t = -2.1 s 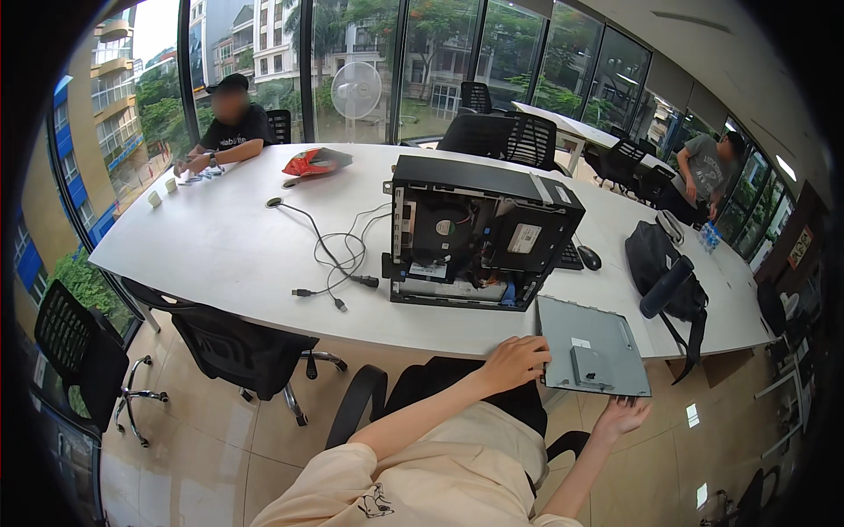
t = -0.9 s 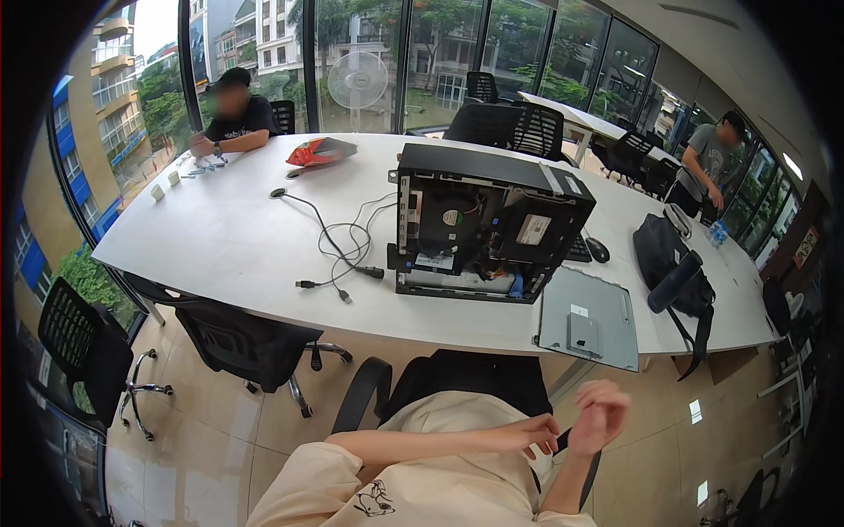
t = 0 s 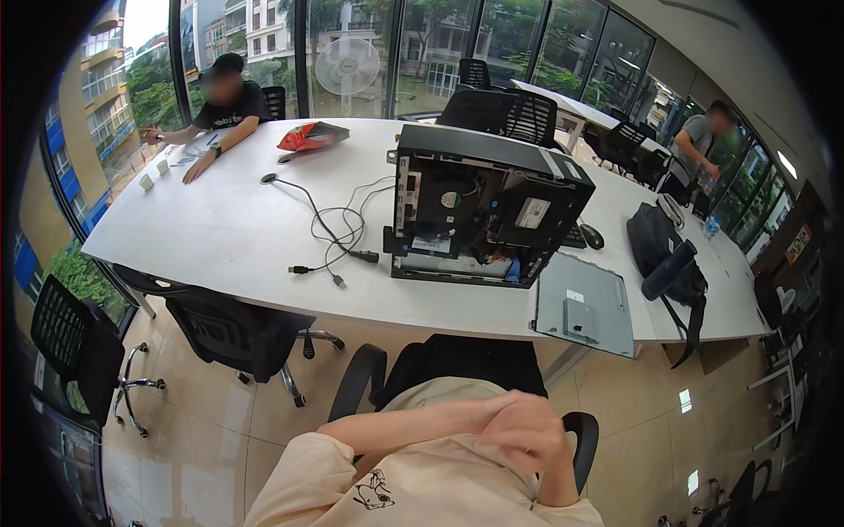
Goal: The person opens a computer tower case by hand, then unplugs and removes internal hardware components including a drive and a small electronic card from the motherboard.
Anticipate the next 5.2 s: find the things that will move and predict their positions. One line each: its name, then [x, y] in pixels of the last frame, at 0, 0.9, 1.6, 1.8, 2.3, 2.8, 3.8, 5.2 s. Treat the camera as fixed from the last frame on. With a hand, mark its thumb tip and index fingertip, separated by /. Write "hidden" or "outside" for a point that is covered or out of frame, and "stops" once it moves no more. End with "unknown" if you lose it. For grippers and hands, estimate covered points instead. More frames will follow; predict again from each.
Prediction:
black slim optical drive: [531, 213] [531, 213] [530, 211] [532, 210] [534, 211] [532, 214] [538, 269] [533, 318]
left hand: [544, 407]/[549, 428] [472, 312]/[471, 288] [471, 315]/[472, 298] [473, 315]/[472, 299] [473, 297]/[472, 278] [495, 207]/[488, 196] [490, 257]/[485, 255] [501, 290]/[508, 305]
right hand: [506, 441]/[493, 434] [572, 326]/[589, 309] [492, 230]/[490, 210] [494, 227]/[491, 218] [496, 230]/[494, 222] [528, 145]/[530, 144] [584, 233]/[591, 200] [537, 334]/[548, 321]

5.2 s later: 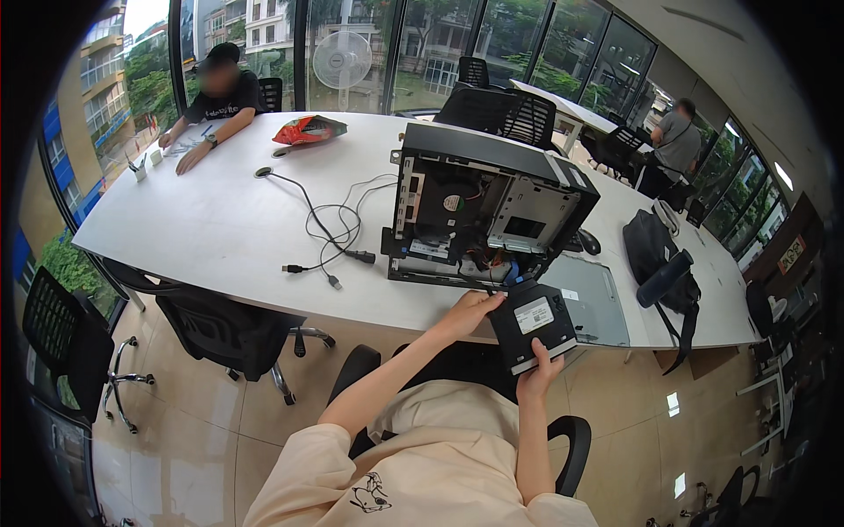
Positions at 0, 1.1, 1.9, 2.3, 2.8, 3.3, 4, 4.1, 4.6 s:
black slim optical drive: [533, 324] [524, 321] [533, 335] [529, 332] [529, 336] [532, 334] [612, 327] [617, 322] [609, 306]
black SATA data cable: [464, 281] [462, 283] [472, 293] [472, 292] [475, 291] [477, 292] [464, 292] [462, 293] [469, 295]
left hand: [503, 295]/[508, 310] [488, 290]/[495, 310] [500, 306]/[495, 319] [497, 302]/[495, 316] [499, 300]/[496, 315] [503, 305]/[499, 326] [499, 298]/[474, 317] [499, 300]/[476, 318] [513, 327]/[494, 333]
right hand: [537, 341]/[548, 328] [527, 337]/[537, 329] [536, 351]/[543, 343] [535, 348]/[540, 340] [539, 349]/[541, 341] [540, 348]/[541, 339] [613, 336]/[620, 332] [619, 330]/[625, 327] [612, 320]/[614, 323]

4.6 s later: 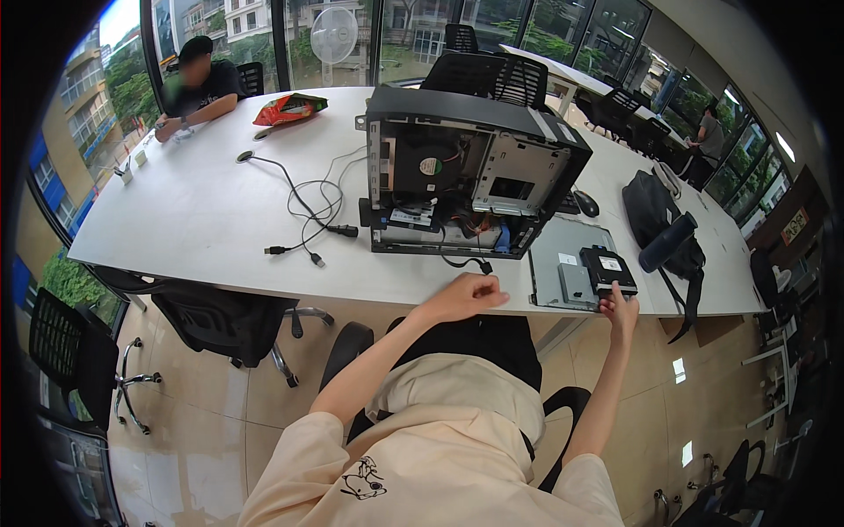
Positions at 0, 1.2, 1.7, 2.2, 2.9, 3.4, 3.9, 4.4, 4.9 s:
black Lexar SSD: [411, 217] [411, 216] [417, 245] [431, 265] [431, 273] [443, 281] [456, 281] [458, 298] [470, 279]
left hand: [506, 296]/[485, 303] [425, 257]/[425, 216] [444, 298]/[437, 255] [435, 286]/[423, 235] [439, 292]/[431, 242] [437, 302]/[433, 252] [459, 301]/[447, 249] [458, 318]/[450, 266] [488, 303]/[460, 245]
right hand: [613, 285]/[614, 288] [428, 270]/[424, 257] [453, 245]/[450, 237] [446, 243]/[443, 241] [444, 251]/[445, 259] [461, 248]/[458, 265] [462, 247]/[457, 257] [472, 243]/[465, 255] [473, 299]/[464, 287]

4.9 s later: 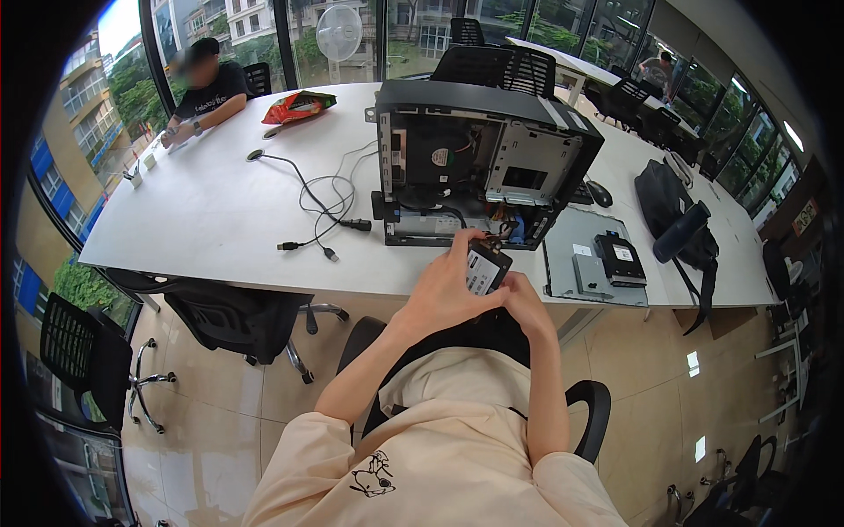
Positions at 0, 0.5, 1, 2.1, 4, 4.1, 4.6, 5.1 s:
black Lexar SSD: [485, 270] [527, 260] [608, 269] [567, 230] stops
black SATA data cable: hidden hidden [471, 232] [471, 232] [475, 249] [458, 263] [460, 258] [451, 251]
thin drive power cable: hidden hidden hidden hidden [502, 259] [476, 271] [496, 259] [495, 263]
left hand: [504, 295]/[475, 236] [505, 298]/[482, 261] [502, 301]/[500, 273] [497, 310]/[506, 275] [467, 275]/[465, 226] [460, 273]/[461, 226] [453, 257]/[467, 235] [454, 256]/[456, 262]
right hand: [489, 291]/[479, 279] [534, 269]/[527, 263] [613, 278]/[621, 273] [538, 262]/[532, 254] [496, 287]/[493, 274] [478, 297]/[471, 288] [496, 278]/[502, 251] [491, 285]/[500, 258]

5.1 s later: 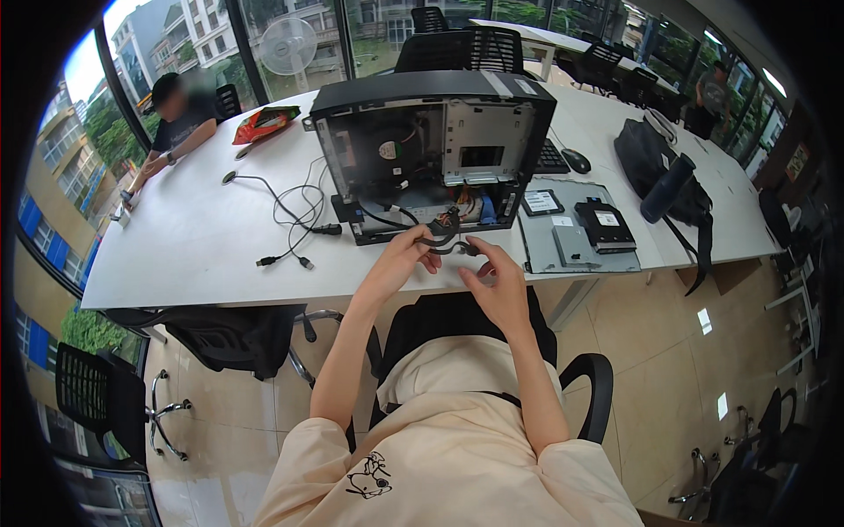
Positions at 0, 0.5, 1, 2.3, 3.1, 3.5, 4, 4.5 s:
black Lexar SSD: [541, 202] [541, 202] [541, 202] [545, 207] [580, 197] [489, 228] [492, 232] [495, 225]
black SATA data cable: [425, 241] [435, 254] [400, 247] [398, 240] [439, 240] [420, 274] [449, 267] [458, 264]
left hand: [426, 246]/[428, 252] [426, 257]/[432, 243] [448, 289]/[438, 272] [435, 276]/[452, 251] [447, 264]/[466, 233] [427, 260]/[446, 257] [445, 245]/[467, 243] [470, 264]/[465, 248]
right hand: [468, 270]/[474, 242] [481, 259]/[480, 250] [490, 256]/[491, 250] [543, 211]/[537, 189] [571, 197]/[576, 197] [499, 217]/[494, 215] [504, 226]/[490, 226] [508, 226]/[499, 220]

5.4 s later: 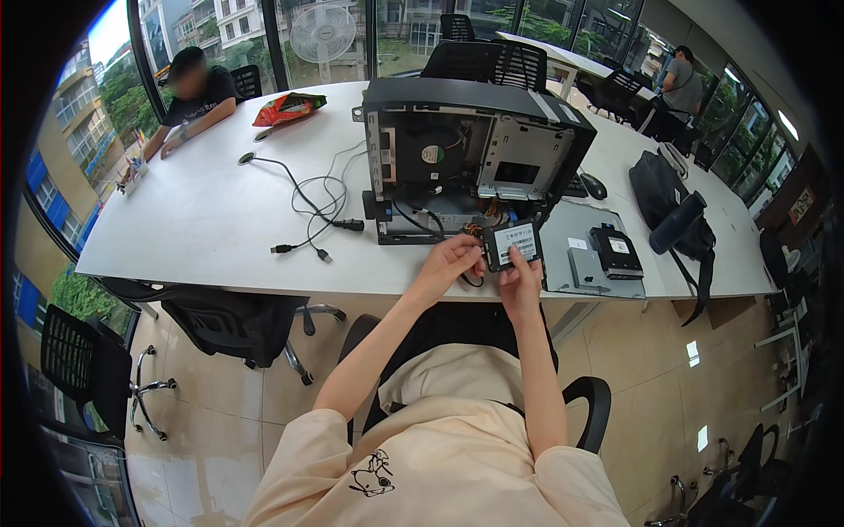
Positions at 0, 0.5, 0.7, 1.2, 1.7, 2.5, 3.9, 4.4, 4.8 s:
black Lexar SSD: [513, 245] [518, 253] [511, 253] [507, 256] [503, 252] [504, 252] [506, 267] [499, 299] [445, 237]
black SATA data cable: [471, 279] [466, 281] [465, 277] [460, 287] [456, 286] [457, 286] [459, 286] [439, 254] [402, 284]
left hand: [476, 250]/[481, 248] [466, 243]/[475, 244] [467, 244]/[473, 246] [476, 250]/[477, 262] [476, 249]/[476, 266] [472, 246]/[475, 261] [475, 257]/[476, 266] [488, 289]/[488, 282] [426, 234]/[434, 227]
right hand: [513, 251]/[509, 244] [543, 259]/[512, 239] [546, 260]/[517, 233] [529, 247]/[515, 228] [524, 244]/[511, 238] [524, 244]/[511, 238] [516, 265]/[514, 253] [543, 290]/[528, 276] [513, 290]/[505, 281]

